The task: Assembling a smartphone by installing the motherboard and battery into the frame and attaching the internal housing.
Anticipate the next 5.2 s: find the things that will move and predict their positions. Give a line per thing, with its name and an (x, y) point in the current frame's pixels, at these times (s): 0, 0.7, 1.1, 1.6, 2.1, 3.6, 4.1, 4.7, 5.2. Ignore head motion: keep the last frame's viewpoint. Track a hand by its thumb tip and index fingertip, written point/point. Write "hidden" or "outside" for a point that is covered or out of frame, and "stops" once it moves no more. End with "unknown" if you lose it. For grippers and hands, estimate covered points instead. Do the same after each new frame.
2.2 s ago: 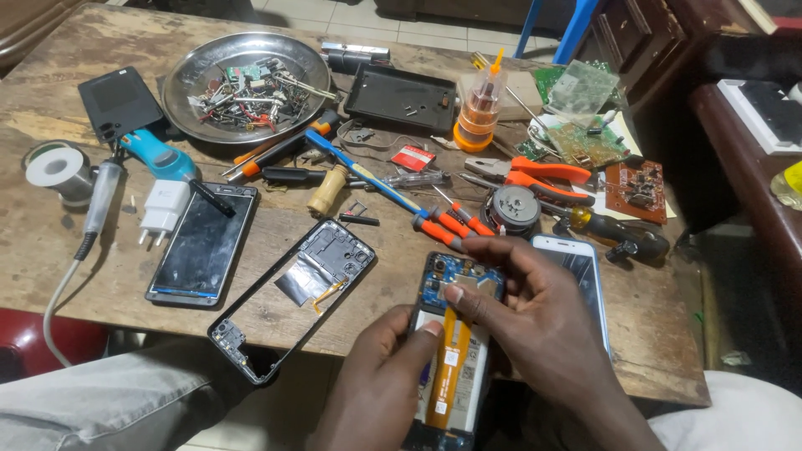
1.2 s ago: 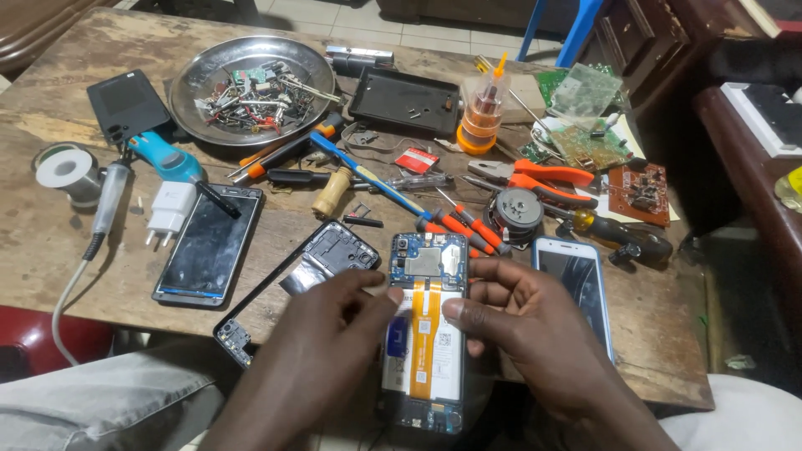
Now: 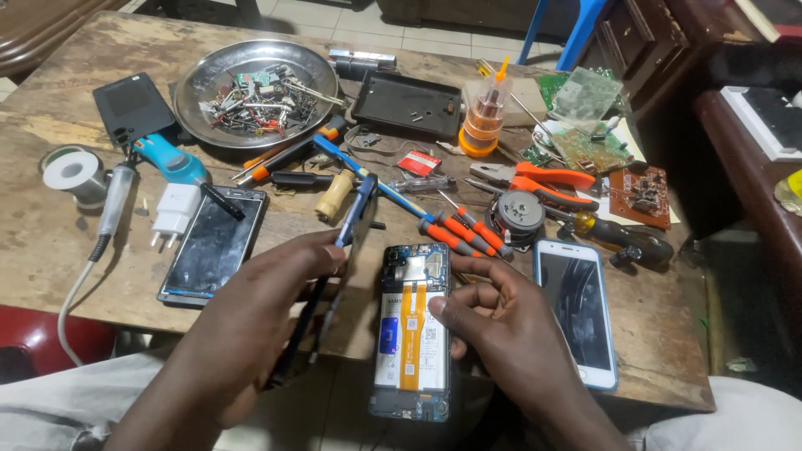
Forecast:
opened smartphone body with battery and orange ribbon cable: (414, 332) (413, 318) (411, 314) (406, 314) (406, 316) (399, 322) stops
black phone inner housing frame: (326, 282) (331, 260) (329, 259) (327, 261) (325, 263) (406, 278) (368, 294) (360, 323) (360, 332)
left hand: (335, 255)/(351, 259) (314, 232)/(348, 231) (307, 234)/(333, 232) (307, 235)/(338, 229) (309, 234)/(337, 232) (326, 239)/(364, 235) (327, 257)/(330, 230) (348, 287)/(363, 248) (351, 297)/(358, 219)
right hand: (434, 303)/(444, 267) (435, 310)/(438, 284) (430, 319)/(437, 289) (418, 327)/(431, 284) (411, 332)/(427, 291) (437, 326)/(430, 310) (374, 374)/(389, 353) (366, 378)/(369, 323) (357, 416)/(359, 318)

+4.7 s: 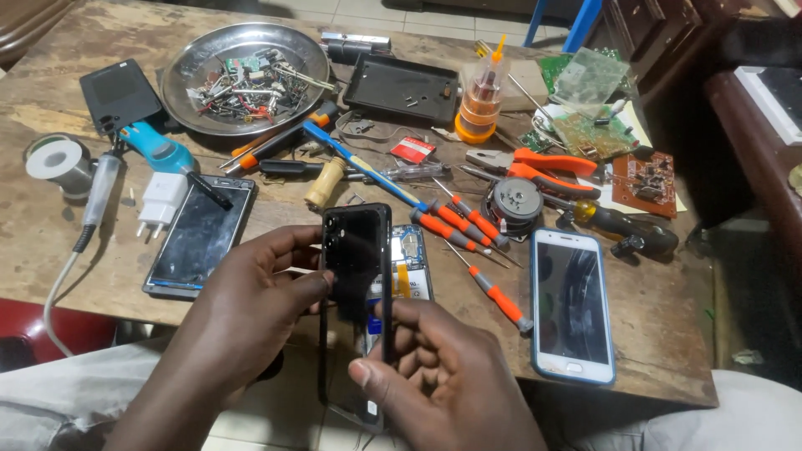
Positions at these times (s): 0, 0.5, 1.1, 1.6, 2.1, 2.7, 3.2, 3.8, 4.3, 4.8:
black phone inner housing frame: (355, 313) (356, 323) (374, 326) (387, 331) (389, 333) (389, 296) (389, 294) (392, 298) (395, 298) (404, 299)
left hand: (335, 278)/(352, 237) (338, 288)/(347, 206) (352, 271)/(360, 225) (370, 284)/(380, 244) (376, 304)/(373, 248) (358, 289)/(356, 244) (363, 289)/(356, 241) (364, 286)/(355, 243) (361, 290)/(352, 234) (368, 287)/(356, 233)
right hand: (352, 372)/(357, 315) (338, 411)/(345, 310) (380, 357)/(368, 307) (422, 317)/(425, 256) (420, 297)/(418, 284) (401, 251)/(399, 237) (402, 245)/(400, 233) (411, 250)/(404, 237) (413, 249)/(410, 238) (416, 246)/(414, 233)

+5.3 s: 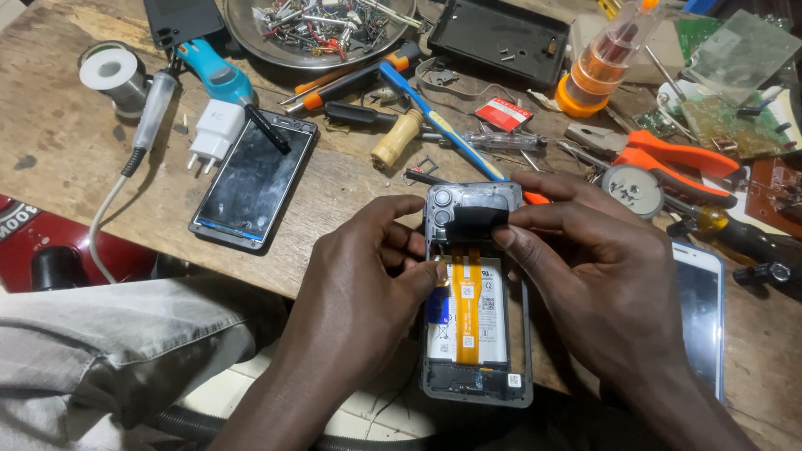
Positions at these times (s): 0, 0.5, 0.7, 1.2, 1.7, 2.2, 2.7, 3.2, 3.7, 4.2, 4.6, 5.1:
left hand: (433, 271)/(426, 206) (431, 267)/(427, 204) (432, 269)/(426, 206) (425, 270)/(423, 203) (440, 273)/(430, 269) (440, 285)/(429, 283) (439, 291)/(430, 286) (439, 291)/(436, 269) (429, 281)/(423, 274) (430, 254)/(409, 217) (437, 261)/(419, 225) (427, 238)/(428, 210)
right hand: (506, 235)/(504, 218) (507, 232)/(506, 216) (505, 233)/(505, 217) (500, 233)/(498, 220) (497, 240)/(493, 222) (490, 245)/(489, 222) (489, 244)/(490, 222) (491, 243)/(489, 219) (494, 244)/(494, 220) (500, 242)/(502, 211) (499, 242)/(501, 215) (513, 231)/(510, 201)

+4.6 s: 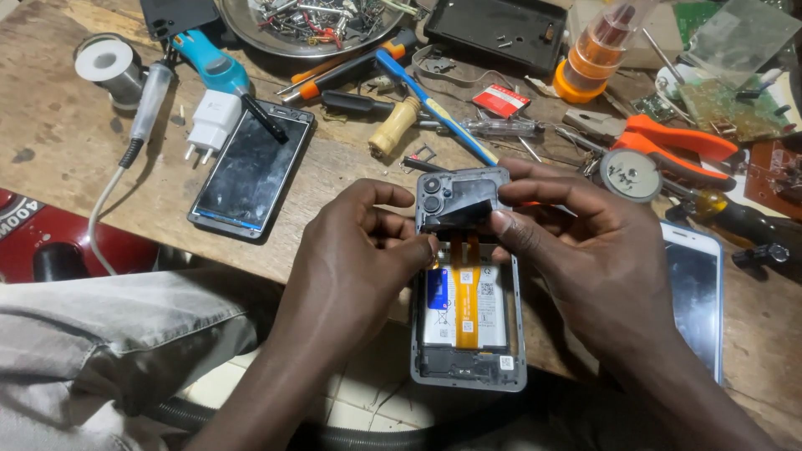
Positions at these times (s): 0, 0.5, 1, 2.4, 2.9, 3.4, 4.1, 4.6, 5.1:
black phone inner housing frame: (467, 277) (477, 275) (482, 277) (417, 194) (429, 156) (394, 188) (365, 195) (340, 219) (346, 239)
left hand: (435, 246)/(417, 212) (425, 224)/(426, 196) (439, 226)/(452, 200) (249, 90)/(398, 173) (389, 179)/(415, 182) (426, 198)/(440, 195) (425, 235)/(456, 214) (395, 256)/(420, 230) (407, 271)/(423, 241)
right hand: (496, 226)/(498, 199) (510, 213)/(507, 184) (506, 231)/(499, 196) (543, 194)/(538, 175) (532, 201)/(538, 175) (514, 204)/(517, 189) (462, 240)/(458, 224) (448, 251)/(440, 235) (431, 258)/(429, 249)

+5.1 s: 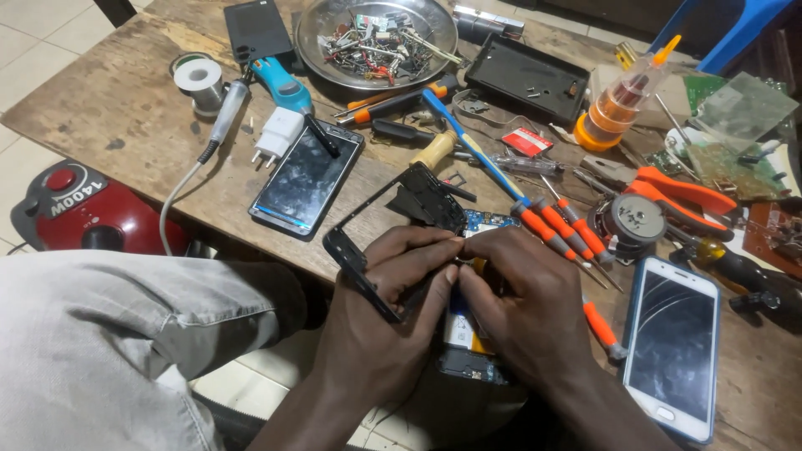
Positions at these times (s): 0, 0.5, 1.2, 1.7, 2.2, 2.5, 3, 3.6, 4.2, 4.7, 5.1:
black phone inner housing frame: (397, 238) (401, 238) (424, 244) (402, 239) (392, 238) (400, 242) (403, 243) (416, 244) (408, 238) (390, 243) (398, 253)
left hand: (450, 267)/(463, 245) (441, 279)/(462, 243) (441, 279)/(459, 257) (444, 267)/(453, 246) (442, 259)/(448, 245) (448, 263)/(456, 246) (455, 265)/(459, 245) (459, 268)/(464, 238) (455, 312)/(450, 234) (452, 316)/(419, 243) (377, 273)/(363, 249)
right hand: (464, 264)/(463, 255) (467, 260)/(463, 255) (469, 257)/(460, 252) (479, 257)/(470, 249) (474, 255)/(470, 246) (466, 253)/(466, 235) (467, 257)/(459, 240) (473, 252)/(463, 244) (462, 258)/(458, 243) (464, 260)/(461, 244) (466, 257)/(467, 246)

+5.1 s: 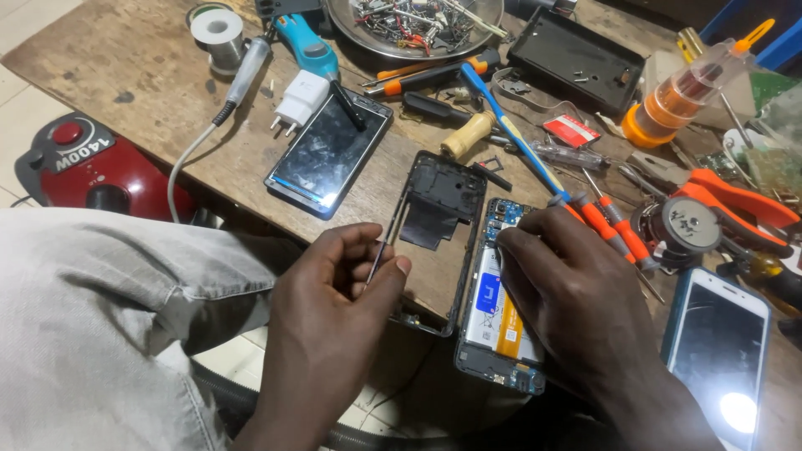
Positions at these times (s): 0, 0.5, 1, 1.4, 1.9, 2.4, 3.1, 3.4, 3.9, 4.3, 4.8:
black phone inner housing frame: (430, 243) (436, 203) stops
left hand: (404, 263)/(388, 234) (479, 248)/(482, 229) (484, 237)/(483, 236) (452, 247)/(477, 237) (463, 247)/(477, 247) (466, 254)/(480, 255) (467, 276)/(493, 232) (476, 259)/(494, 217) (471, 250)/(490, 175) (475, 266)/(491, 182) (471, 272)/(491, 185)
right hand: (501, 253)/(504, 241) (497, 255)/(502, 239) (500, 244)/(500, 229) (519, 245)/(516, 233) (508, 257)/(497, 239) (503, 261)/(495, 242) (501, 271)/(496, 236) (497, 278)/(496, 239) (499, 282)/(493, 242) (494, 283)/(492, 246) (508, 283)/(498, 247)

